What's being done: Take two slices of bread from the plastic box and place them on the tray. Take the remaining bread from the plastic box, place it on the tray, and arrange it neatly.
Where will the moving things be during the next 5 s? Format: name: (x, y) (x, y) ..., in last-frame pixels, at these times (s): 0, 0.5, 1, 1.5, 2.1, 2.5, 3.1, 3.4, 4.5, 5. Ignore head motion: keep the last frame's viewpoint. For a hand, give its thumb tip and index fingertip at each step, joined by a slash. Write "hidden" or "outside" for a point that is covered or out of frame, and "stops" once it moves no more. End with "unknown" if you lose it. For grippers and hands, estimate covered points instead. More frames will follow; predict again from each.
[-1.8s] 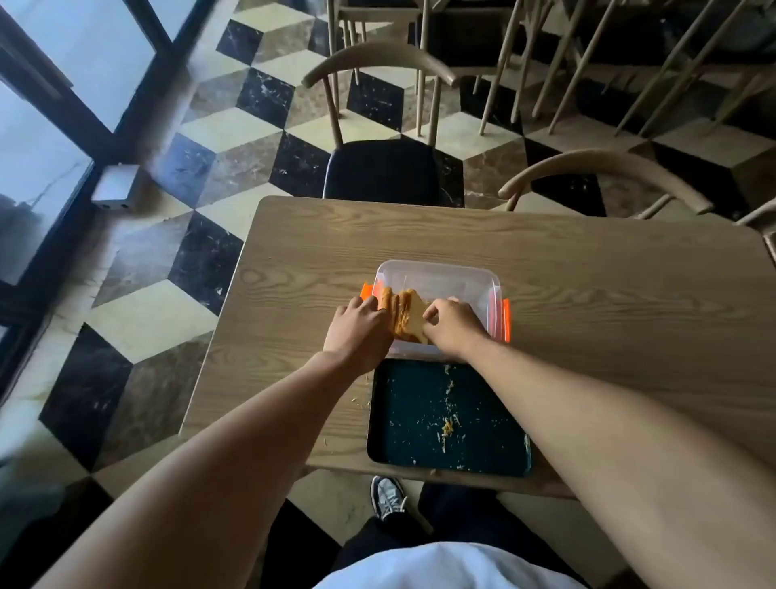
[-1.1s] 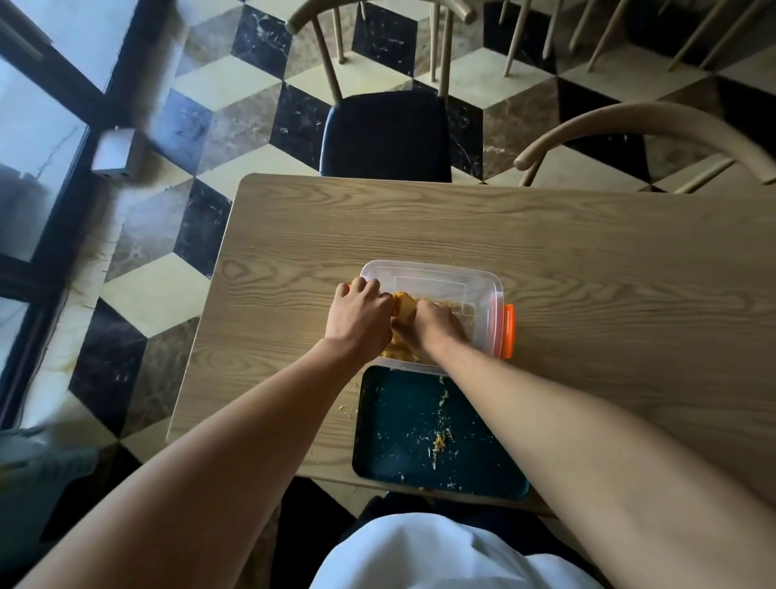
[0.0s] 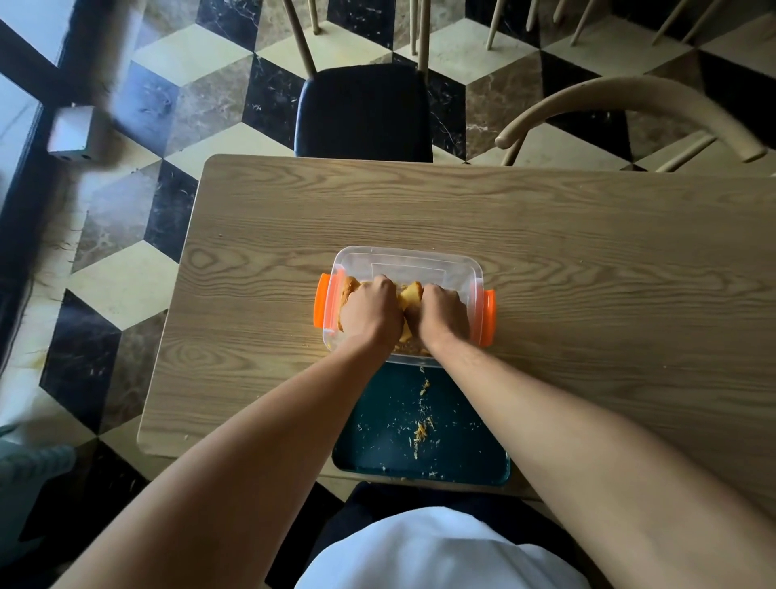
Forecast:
pale bread slice: (412, 301) (427, 291) (490, 419) (461, 405) (462, 402) (460, 402) (471, 394) (471, 393) (466, 404) (466, 404)
pale bread slice: (398, 306) (378, 293) (359, 415) (383, 400) (381, 396) (381, 393) (372, 381) (372, 381) (376, 387) (376, 387)
pale bread slice: hidden (363, 337) (363, 337) (363, 337) (363, 337) (363, 337) (363, 337) (363, 337) (375, 298) (402, 314)
brown bread heel slice: (348, 293) (348, 293) (348, 293) (348, 293) (348, 293) (348, 293) (348, 293) (348, 293) (355, 289) (363, 301)
left hand: (377, 300)/(383, 300) (364, 293)/(359, 294) (342, 411)/(341, 401) (373, 394)/(374, 392) (379, 404)/(359, 382) (411, 428)/(403, 390) (391, 418)/(400, 384) (390, 419)/(398, 382) (377, 318)/(365, 296) (366, 306)/(370, 286)
right hand: (426, 296)/(418, 316) (434, 288)/(445, 300) (501, 416)/(502, 412) (469, 401)/(469, 399) (463, 404)/(504, 386) (424, 416)/(453, 385) (442, 409)/(466, 380) (442, 403)/(465, 379) (366, 297)/(384, 299) (404, 312)/(413, 305)

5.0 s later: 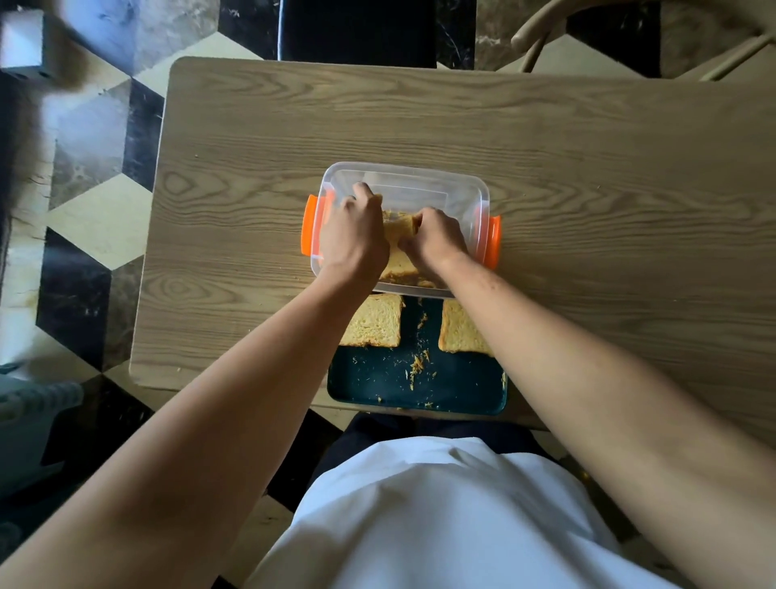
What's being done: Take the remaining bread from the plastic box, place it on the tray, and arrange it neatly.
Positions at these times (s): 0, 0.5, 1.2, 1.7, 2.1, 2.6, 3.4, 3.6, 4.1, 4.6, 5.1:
pale bread slice: (399, 244) (448, 259) (463, 370) (471, 369) stops
brown bread heel slice: (353, 228) (363, 245) (368, 378) (372, 380) (377, 383) (377, 383) (365, 376) (366, 380) stops
left hand: (359, 234)/(364, 211) (344, 274)/(339, 251) (358, 378)/(354, 375) (352, 353)/(345, 323) (353, 355)/(349, 318) (366, 353)/(355, 312) (337, 392)/(340, 355) (343, 384)/(344, 355) (345, 388)/(345, 380) (343, 397)/(371, 350) (340, 398)/(366, 348)
right hand: (401, 241)/(412, 234) (467, 270)/(475, 246) (483, 369)/(498, 340) (402, 342)/(408, 321) (381, 334)/(394, 311) (379, 331)/(392, 309) (388, 374)/(403, 352) (392, 372)/(405, 353) (386, 370)/(402, 348) (385, 374)/(402, 352) (381, 373)/(396, 353)

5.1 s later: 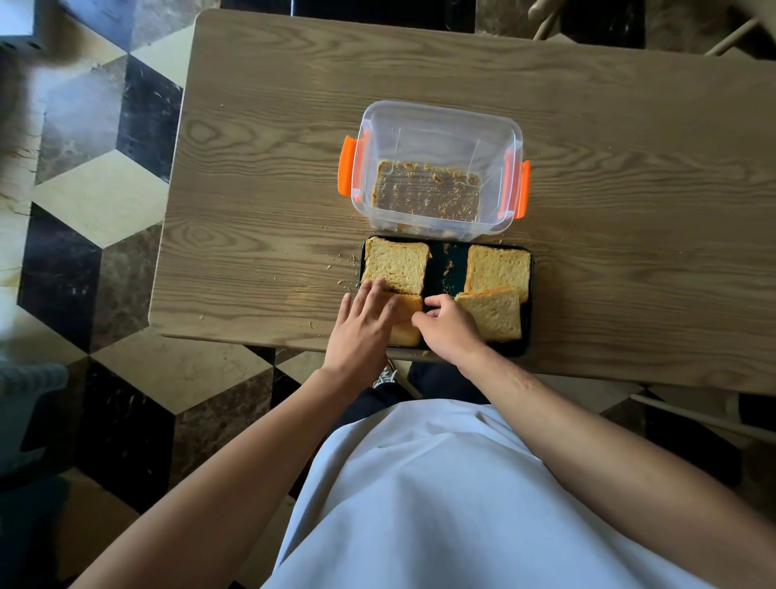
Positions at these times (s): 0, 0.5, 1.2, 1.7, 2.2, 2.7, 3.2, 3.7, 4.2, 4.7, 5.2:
pale bread slice: (490, 313) (490, 313) (490, 313) (482, 320) (488, 315) (482, 316) (484, 325) (486, 322) (489, 322) (476, 325) (476, 325)
left hand: (371, 338)/(396, 290) (387, 334)/(401, 291) (404, 328)/(413, 288) (455, 303)/(453, 281) (472, 283)/(476, 290) (447, 318)/(455, 316) (459, 332)/(467, 336) (471, 329)/(470, 316) (473, 323)/(473, 309) (428, 312)/(429, 272) (421, 313)/(424, 273)
right hand: (412, 313)/(423, 298) (409, 290)/(425, 278) (426, 293)/(434, 281) (512, 303)/(524, 291) (515, 290)/(526, 281) (512, 310)/(524, 298) (508, 321)/(521, 313) (498, 321)/(513, 308) (504, 323)/(518, 302) (467, 321)/(475, 284) (472, 319)/(474, 282)

